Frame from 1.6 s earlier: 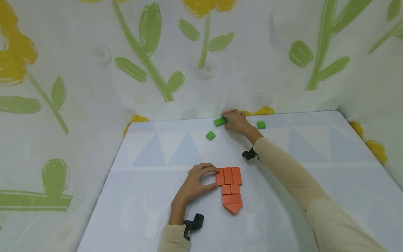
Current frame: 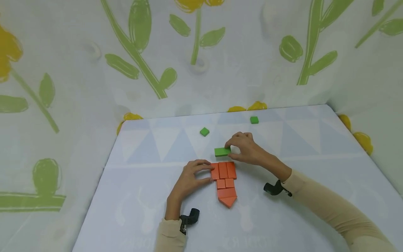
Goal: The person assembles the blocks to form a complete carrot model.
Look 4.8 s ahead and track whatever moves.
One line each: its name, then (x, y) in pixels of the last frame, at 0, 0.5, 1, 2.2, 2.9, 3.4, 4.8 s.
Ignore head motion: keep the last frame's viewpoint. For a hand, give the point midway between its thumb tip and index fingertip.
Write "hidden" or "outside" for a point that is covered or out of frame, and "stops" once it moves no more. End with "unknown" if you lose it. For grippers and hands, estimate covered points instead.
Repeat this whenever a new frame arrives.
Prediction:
small green square block: (205, 132) (205, 132) (205, 132) (205, 132) (203, 133) (204, 136) (211, 155)
right hand: (226, 153) (226, 157) (225, 158) (211, 133) (205, 132) (204, 136) (214, 149)

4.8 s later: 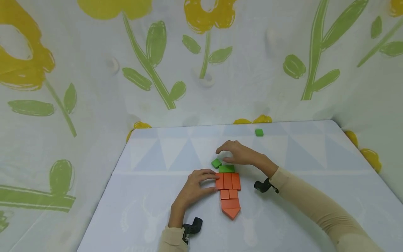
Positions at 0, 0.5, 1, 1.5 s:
small green square block: (259, 132) (259, 133) (259, 133) (244, 150)
right hand: (219, 157) (249, 133) (259, 135) (245, 150)

